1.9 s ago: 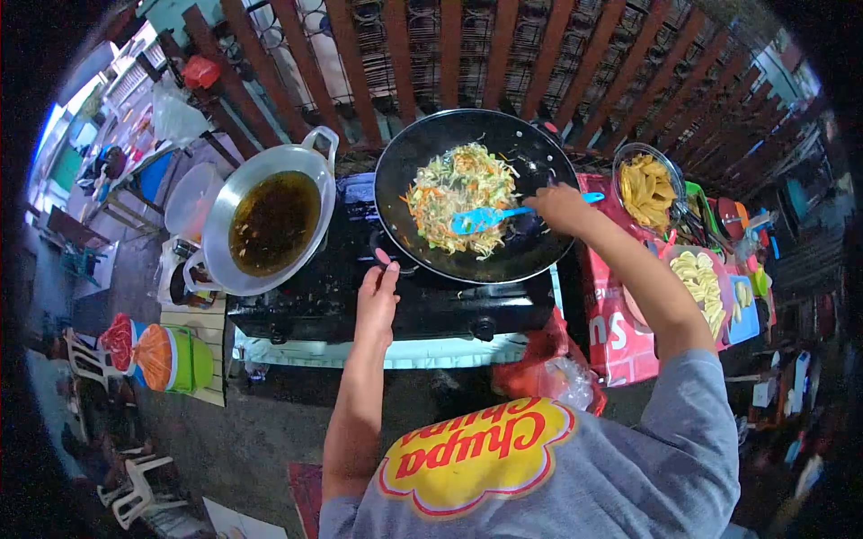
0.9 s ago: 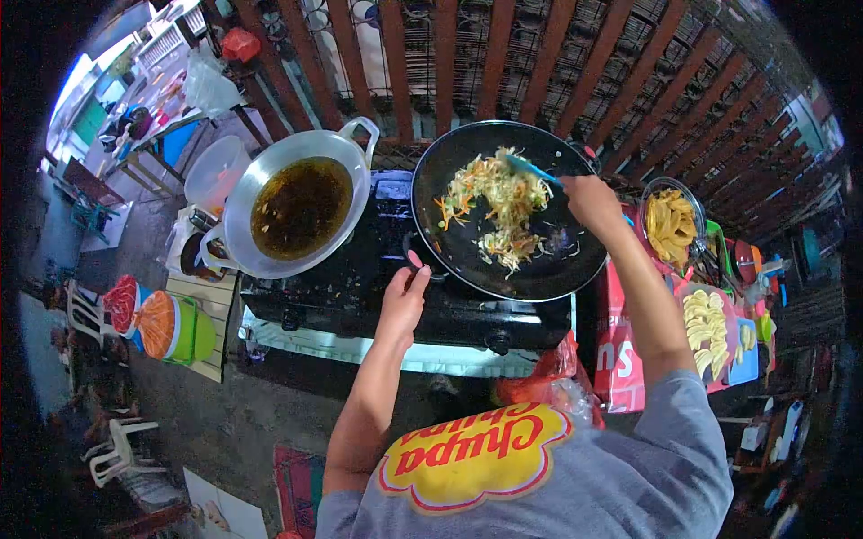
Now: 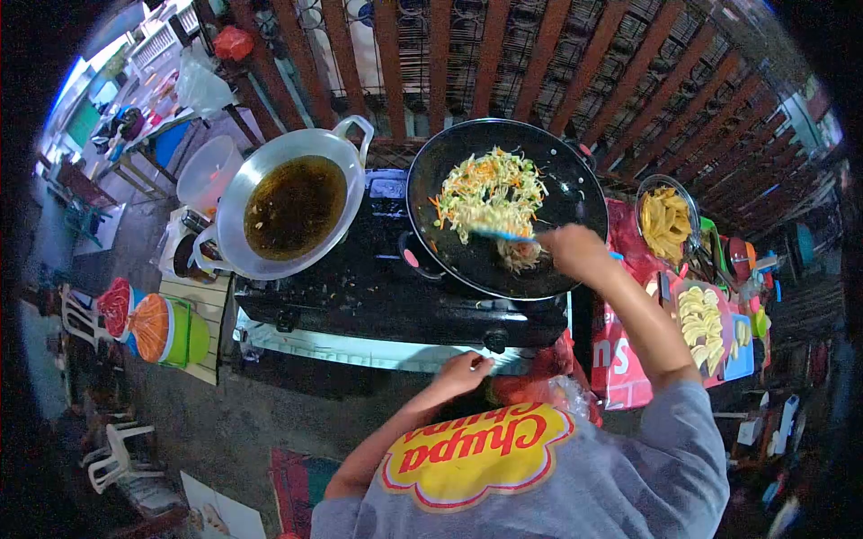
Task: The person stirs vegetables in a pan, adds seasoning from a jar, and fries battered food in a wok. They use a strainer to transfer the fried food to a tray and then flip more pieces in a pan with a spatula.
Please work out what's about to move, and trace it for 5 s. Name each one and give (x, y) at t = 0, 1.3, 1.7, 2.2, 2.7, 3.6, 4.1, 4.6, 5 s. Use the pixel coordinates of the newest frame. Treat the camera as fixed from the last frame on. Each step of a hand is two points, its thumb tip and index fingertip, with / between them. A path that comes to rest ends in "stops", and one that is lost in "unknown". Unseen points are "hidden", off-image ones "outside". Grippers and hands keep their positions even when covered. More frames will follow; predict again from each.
blue spatula: (512, 237) (544, 245) stops
clear seasoning jar: hidden (761, 285) (761, 285) (761, 285) (761, 285) (797, 304) (750, 408) (716, 483) (689, 469)
red jar lid: hidden (768, 281) (768, 281) (768, 281) (768, 281) (810, 305) (805, 394) (725, 492) hidden
small red spoon: hidden hidden hidden hidden hidden hidden (761, 412) (731, 483) (723, 480)
left hand: (492, 361)/(481, 365) (562, 408)/(536, 405) (710, 447)/(707, 435) (759, 376)/(757, 372) (767, 351)/(762, 346) (776, 337)/(770, 333) (755, 426)/(755, 404) (716, 517)/(713, 500) (690, 504)/(686, 492)
right hand: (561, 252)/(551, 248) (683, 466)/(689, 456) (734, 452)/(735, 453) (777, 351)/(775, 351) (773, 288)/(779, 283) (803, 307)/(811, 293) (806, 400)/(799, 380) (766, 471)/(765, 470) (738, 455)/(741, 457)

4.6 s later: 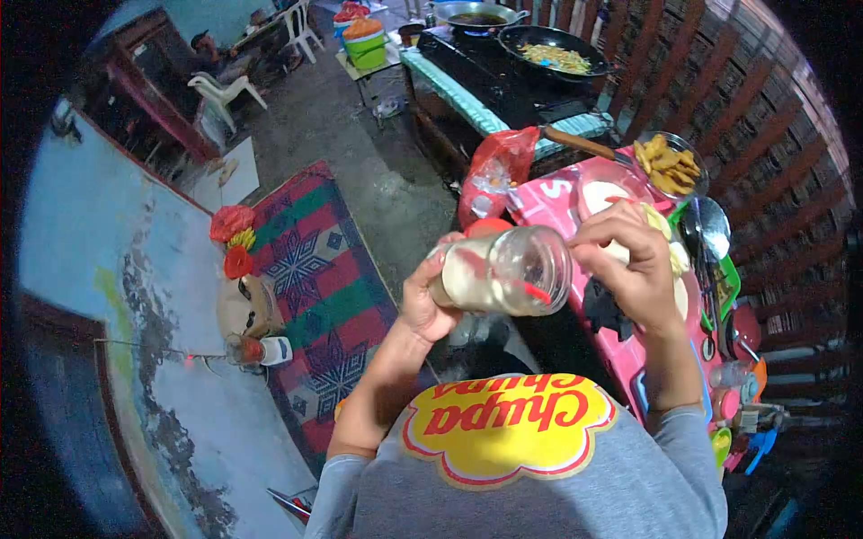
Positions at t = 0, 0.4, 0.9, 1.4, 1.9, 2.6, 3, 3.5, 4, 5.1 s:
clear seasoning jar: (499, 272) (491, 154) (497, 118) (484, 63) (454, 55) (466, 43) (481, 43) (472, 45) (471, 52) (576, 149)
small red spoon: (512, 279) (495, 117) (507, 102) (518, 50) (557, 29) (512, 24) (485, 35) (553, 24) (581, 44) (570, 129)
left hand: (434, 250)/(466, 235) (449, 127)/(463, 131) (470, 90)/(487, 101) (459, 42)/(470, 50) (427, 36)/(439, 45) (442, 25)/(454, 35) (461, 24)/(466, 33) (447, 28)/(459, 36) (444, 33)/(458, 42) (547, 105)/(567, 124)
right hand: (582, 253)/(580, 241) (538, 125)/(535, 112) (529, 98)/(519, 97) (531, 46)/(530, 51) (565, 29)/(569, 31) (526, 20)/(526, 21) (500, 32)/(496, 33) (563, 25)/(562, 29) (588, 47)/(590, 50) (617, 138)/(610, 136)

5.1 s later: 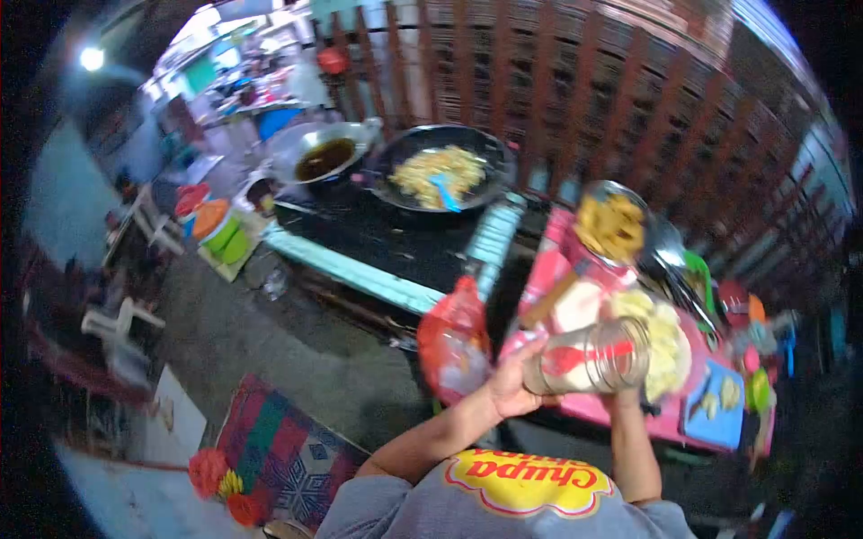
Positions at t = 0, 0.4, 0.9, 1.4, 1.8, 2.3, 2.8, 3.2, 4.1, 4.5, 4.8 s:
blue spatula: (446, 194) (446, 194) (446, 194) (446, 194) (446, 194) (446, 194) (446, 194) (446, 194) (446, 197) (449, 158) (452, 167)
clear seasoning jar: (587, 360) (694, 445) (739, 411) (786, 374) (791, 338) (767, 351) hidden hidden hidden hidden hidden
red jar lid: hidden (733, 454) (765, 418) (802, 379) (795, 339) (770, 341) hidden hidden hidden hidden hidden
small red spoon: (583, 356) (677, 439) (725, 411) (778, 374) hidden hidden hidden hidden hidden hidden hidden
left hand: (538, 334)/(569, 342) (676, 415)/(679, 428) (729, 386)/(728, 405) (781, 355)/(778, 369) (779, 348)/(775, 351) (721, 353)/(716, 347) (496, 531)/(489, 518) outside/(328, 531) (259, 264)/(266, 260) (347, 189)/(356, 194) (364, 174)/(372, 181)
right hand: (637, 338)/(612, 316) (715, 464)/(742, 424) (746, 434)/(774, 396) (792, 386)/(807, 365) (790, 347)/(798, 332) (765, 350)/(772, 326) (740, 331)/(739, 311) (537, 301)/(531, 291) (461, 184)/(462, 189) (458, 169)/(462, 171) (458, 165)/(460, 167)

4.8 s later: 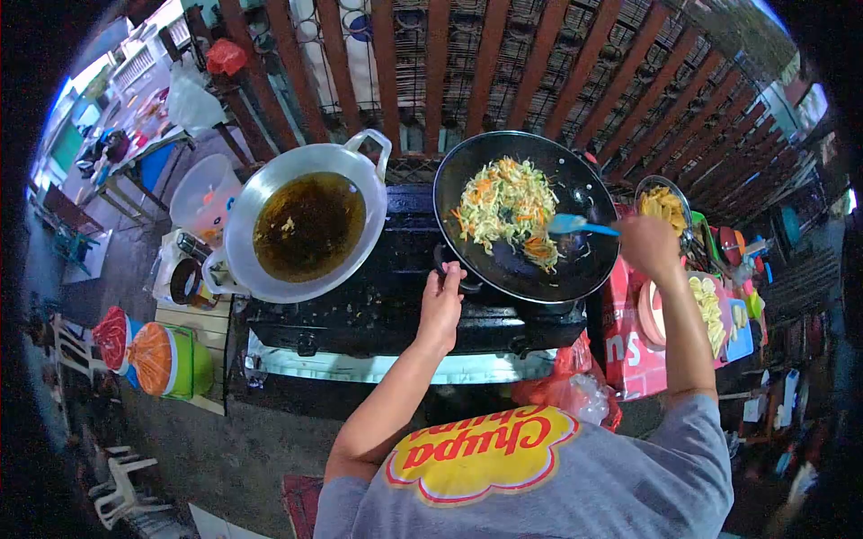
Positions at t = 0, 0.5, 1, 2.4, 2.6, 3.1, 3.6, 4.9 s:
blue spatula: (587, 226) (556, 170) (560, 212) (541, 194) (551, 236) (546, 184) (552, 219) (536, 227)
right hand: (618, 236)/(610, 232) (597, 184)/(587, 174) (612, 210)/(597, 202) (580, 215)/(575, 210) (599, 247)/(584, 237) (582, 210)/(579, 207) (599, 230)/(581, 221) (589, 243)/(577, 235)

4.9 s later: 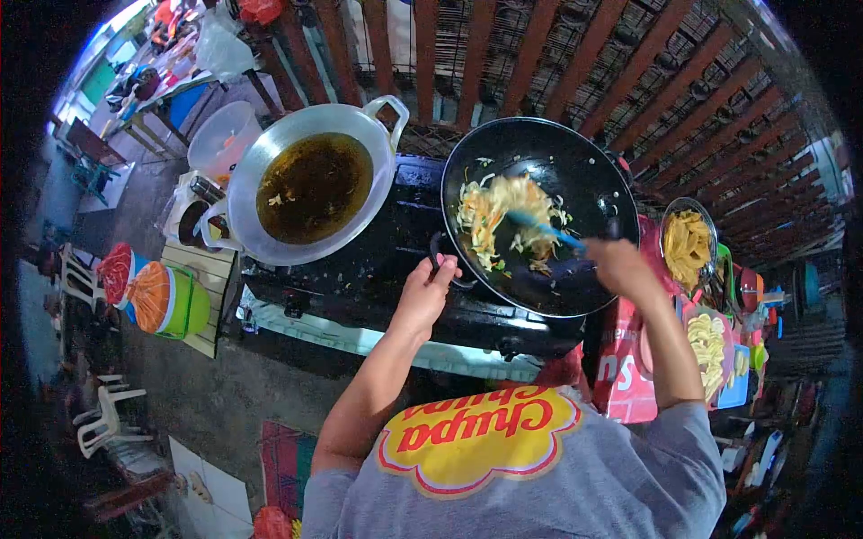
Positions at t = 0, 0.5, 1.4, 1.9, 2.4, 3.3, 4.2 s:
blue spatula: (550, 230) (576, 209) (537, 280) (552, 230) (590, 187) (550, 219) (507, 225)
right hand: (603, 260)/(592, 248) (617, 234)/(608, 221) (598, 290)/(585, 280) (607, 255)/(596, 243) (632, 210)/(622, 200) (597, 237)/(592, 233) (567, 259)/(558, 250)

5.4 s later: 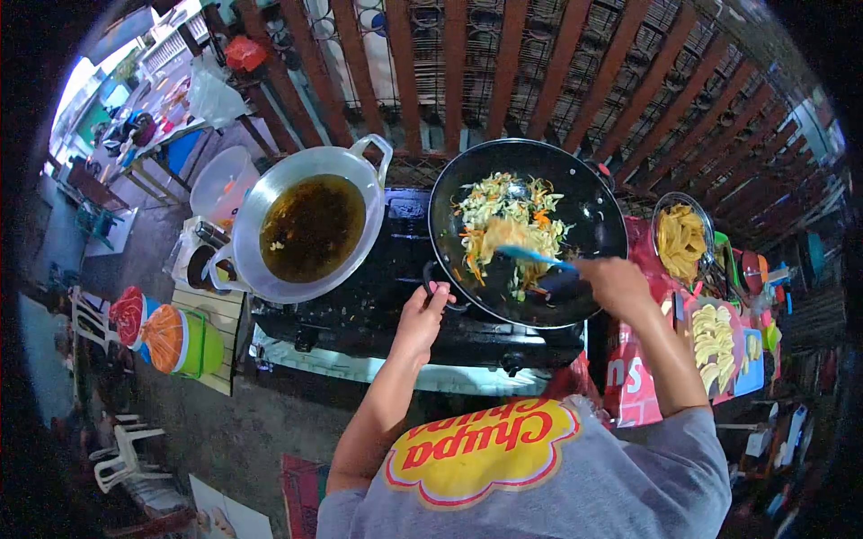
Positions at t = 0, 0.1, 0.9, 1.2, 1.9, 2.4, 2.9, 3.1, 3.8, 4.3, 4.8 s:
blue spatula: (539, 257) (557, 230) (558, 200) (558, 249) (518, 200) (610, 199) (550, 299) (506, 241) (532, 251) (567, 215) (586, 315)
right hand: (599, 282)/(585, 268) (609, 253)/(597, 242) (599, 232)/(589, 223) (617, 263)/(602, 253) (581, 200)/(562, 189) (637, 210)/(627, 200) (599, 293)/(587, 281) (552, 269)/(550, 260) (593, 264)/(575, 253) (603, 248)/(592, 237) (637, 347)/(624, 323)

